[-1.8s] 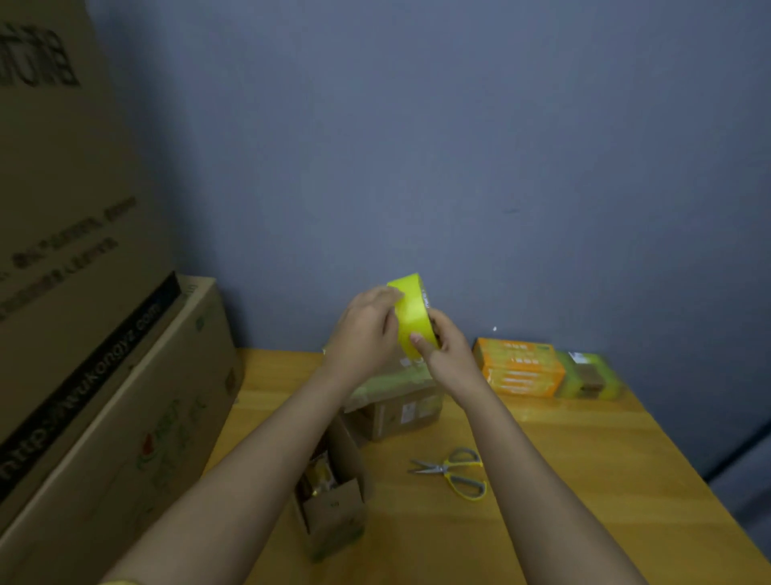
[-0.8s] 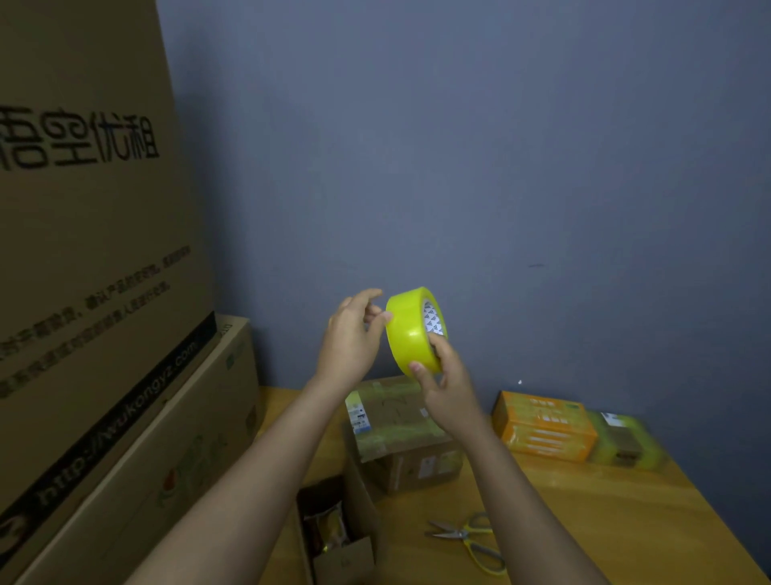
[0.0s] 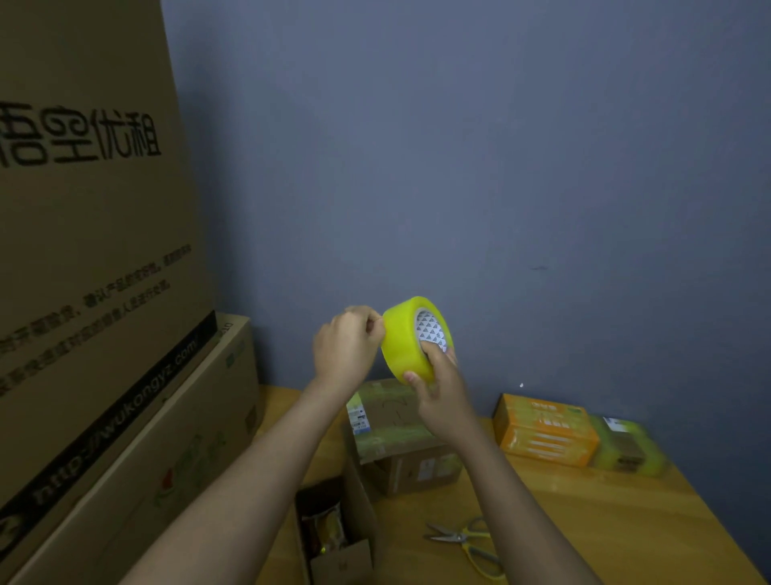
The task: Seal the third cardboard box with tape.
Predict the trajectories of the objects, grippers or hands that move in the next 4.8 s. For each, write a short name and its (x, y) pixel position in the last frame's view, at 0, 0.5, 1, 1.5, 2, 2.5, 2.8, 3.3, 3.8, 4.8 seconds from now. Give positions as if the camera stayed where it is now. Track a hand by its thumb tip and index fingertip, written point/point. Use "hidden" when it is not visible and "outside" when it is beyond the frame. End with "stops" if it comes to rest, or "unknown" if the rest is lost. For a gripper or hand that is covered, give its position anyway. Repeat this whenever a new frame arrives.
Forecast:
yellow tape roll: (417, 339) (417, 388) (443, 457) (466, 544) (440, 578) outside outside outside outside outside
left hand: (375, 315)/(375, 322) (392, 363)/(383, 371) (411, 419)/(404, 423) (432, 476)/(433, 487) (404, 502)/(398, 513) (341, 548)/(334, 553) (339, 576)/(338, 584) (325, 536)/(333, 527) (351, 556)/(340, 557) (339, 566)/outside
right hand: (407, 371)/(413, 347) (406, 414)/(412, 396) (412, 478)/(432, 473) (449, 528)/(462, 515) (422, 562)/(434, 572) outside outside outside outside (341, 560)/(336, 570)

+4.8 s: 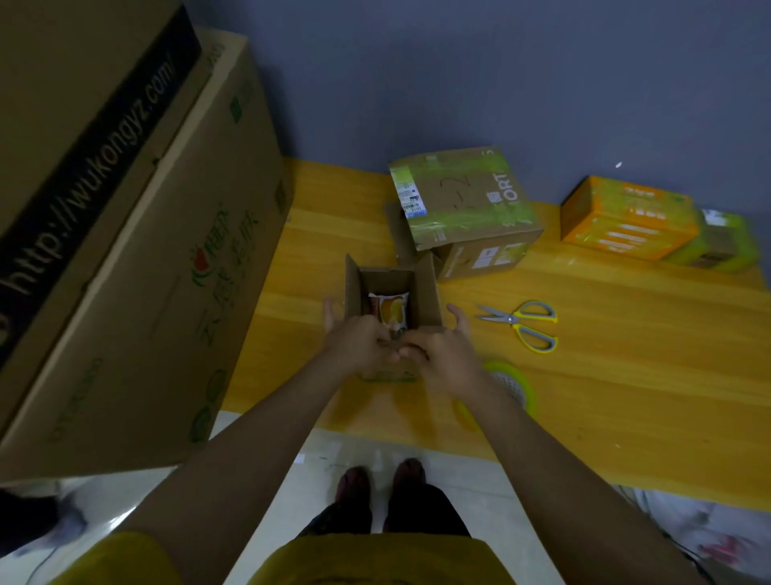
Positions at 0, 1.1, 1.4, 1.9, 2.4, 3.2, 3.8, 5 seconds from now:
yellow tape roll: (501, 391) (501, 391) (501, 391) (498, 391) (542, 411) (504, 389) (493, 480) (424, 430)
small open cardboard box with a snack packet: (390, 316) (388, 321) (381, 319) (386, 315) (400, 329) stops
left hand: (403, 343)/(384, 361) (374, 263)/(377, 266) (392, 276)/(383, 240) (401, 335)/(413, 315) (493, 384)/(509, 362) (480, 323)/(483, 333) (437, 356)/(438, 369) (410, 335)/(412, 335)
right hand: (405, 339)/(399, 346) (409, 283)/(400, 280) (445, 274)/(435, 254) (475, 418)/(481, 391) (523, 445)/(529, 405) (498, 427)/(499, 381) (475, 432)/(477, 441) (423, 400)/(430, 434)

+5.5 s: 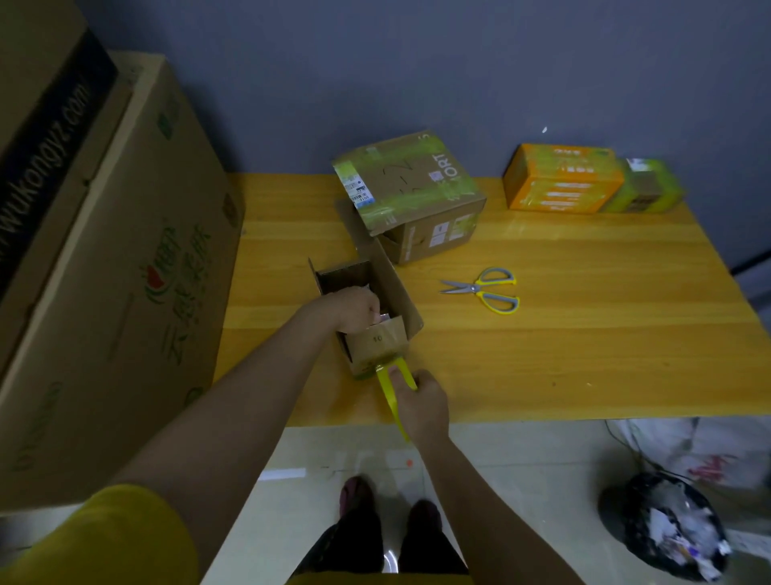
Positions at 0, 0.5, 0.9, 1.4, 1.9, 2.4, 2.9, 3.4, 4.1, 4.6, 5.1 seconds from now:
yellow tape roll: (399, 391) (395, 393) (396, 392) (403, 367) (425, 339) (425, 339) (425, 339) (425, 339) (425, 339) (430, 331) (462, 321)
small open cardboard box with a snack packet: (366, 314) (362, 320) (363, 315) (356, 305) (365, 272) (370, 275) (369, 271) (369, 268) (364, 269) (365, 270) (367, 284)
yellow-handled scissors: (483, 289) (483, 289) (483, 289) (483, 289) (483, 289) (470, 293) (457, 288) (449, 284) (456, 278) (465, 287) (465, 287)
left hand: (374, 316)/(367, 332) (364, 326)/(362, 334) (372, 327)/(371, 336) (376, 316)/(367, 326) (380, 289)/(376, 283) (390, 300)/(377, 288) (408, 313)/(378, 282) (425, 329)/(378, 280) (418, 341)/(375, 289) (419, 320)/(374, 276) (369, 304)/(369, 284)
right hand: (395, 363)/(404, 391) (393, 358)/(403, 389) (392, 354)/(401, 388) (396, 335)/(416, 365) (468, 305)/(466, 302) (475, 297)/(484, 290) (460, 307)/(465, 282) (452, 301)/(460, 273) (461, 283)/(470, 262) (429, 324)/(426, 335) (441, 345)/(444, 336)

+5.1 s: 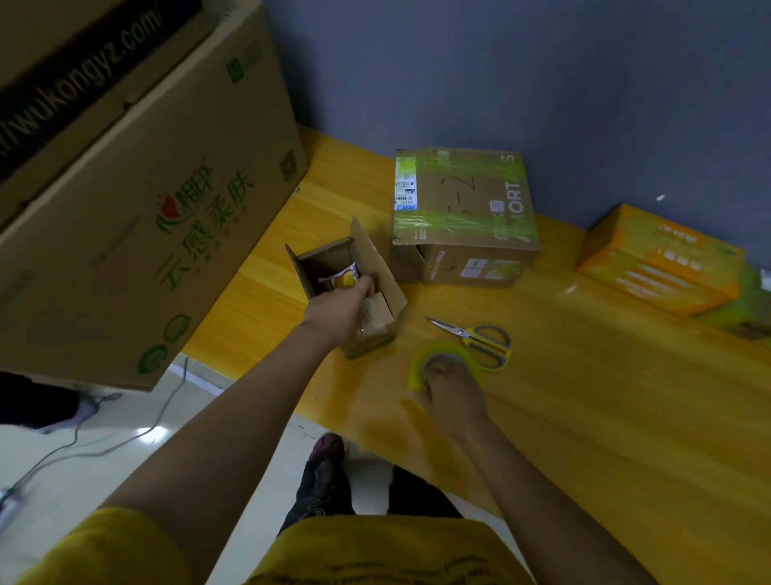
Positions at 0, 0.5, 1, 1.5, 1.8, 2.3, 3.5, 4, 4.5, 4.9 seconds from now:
yellow tape roll: (443, 369) (432, 365) (432, 365) (435, 364) (428, 356) (437, 331) (416, 280) (427, 233) (411, 212) (389, 191)
small open cardboard box with a snack packet: (351, 292) (329, 282) (313, 284) (315, 289) (317, 289) (324, 301) (312, 322) stops
left hand: (353, 311)/(364, 291) (361, 300)/(357, 307) (354, 302)/(345, 306) (356, 289)/(360, 301) (301, 312)/(312, 306) (359, 330)/(366, 314) (397, 227)/(407, 235) (429, 158)/(437, 156) (400, 190)/(427, 177) (377, 170)/(392, 162)
right hand: (409, 382)/(421, 374) (383, 357)/(374, 344) (373, 368)/(359, 362) (416, 379)/(425, 359) (407, 368)/(428, 349) (425, 361)/(432, 340) (399, 305)/(408, 279) (393, 290)/(397, 246) (386, 245)/(400, 220) (394, 219)/(395, 191)

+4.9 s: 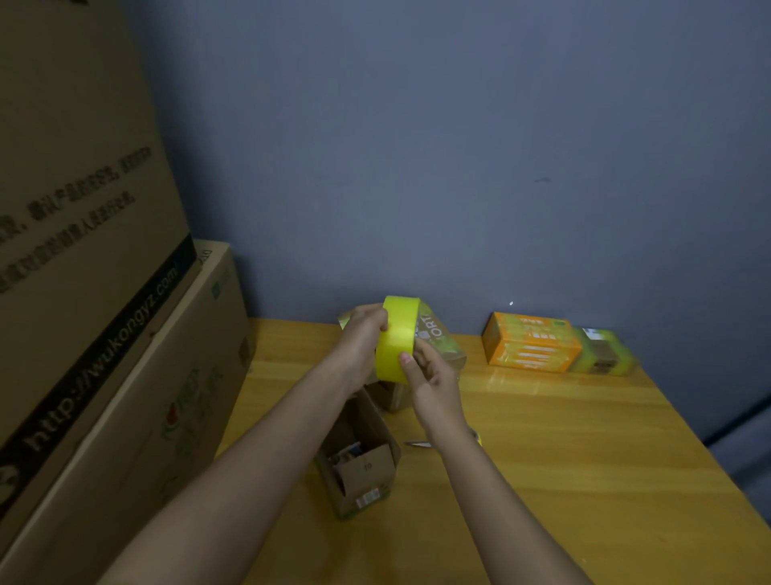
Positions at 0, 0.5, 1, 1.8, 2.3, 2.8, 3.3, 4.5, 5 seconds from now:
yellow tape roll: (396, 339) (395, 337) (391, 344) (402, 317) (399, 324) (394, 326) (398, 329) stops
left hand: (392, 329)/(392, 322) (385, 322)/(394, 311) (380, 339)/(398, 315) (388, 305)/(399, 305) (378, 310)/(400, 309) (376, 323)/(392, 315) (377, 312)/(395, 311) (385, 335)/(394, 324) (379, 319)/(398, 318)
right hand: (402, 356)/(396, 339) (397, 329)/(392, 324) (406, 323)/(394, 324) (393, 348)/(393, 322) (392, 365)/(393, 339) (398, 361)/(404, 331) stops

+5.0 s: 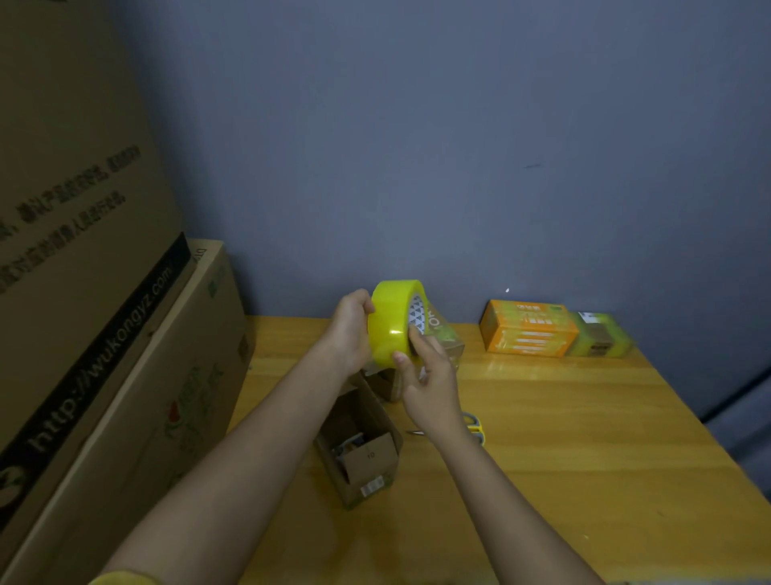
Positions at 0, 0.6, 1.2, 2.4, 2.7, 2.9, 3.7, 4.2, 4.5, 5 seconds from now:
yellow tape roll: (398, 323) (408, 331) (407, 331) (409, 383) (432, 376) (451, 381) (433, 505) (394, 518) (392, 512) (389, 508)
left hand: (376, 309)/(395, 308) (387, 319)/(379, 312) (378, 311)/(375, 309) (380, 336)/(377, 347) (391, 341)/(396, 342) (417, 334)/(407, 332) (395, 406)/(396, 414) (362, 431)/(362, 436) stops
right hand: (397, 349)/(404, 322) (405, 348)/(414, 327) (402, 349)/(411, 325) (392, 385)/(402, 359) (400, 389)/(420, 387) (413, 394)/(430, 380) (418, 452)/(456, 487) (395, 471)/(407, 512) (392, 469)/(400, 506) (384, 466)/(397, 505)

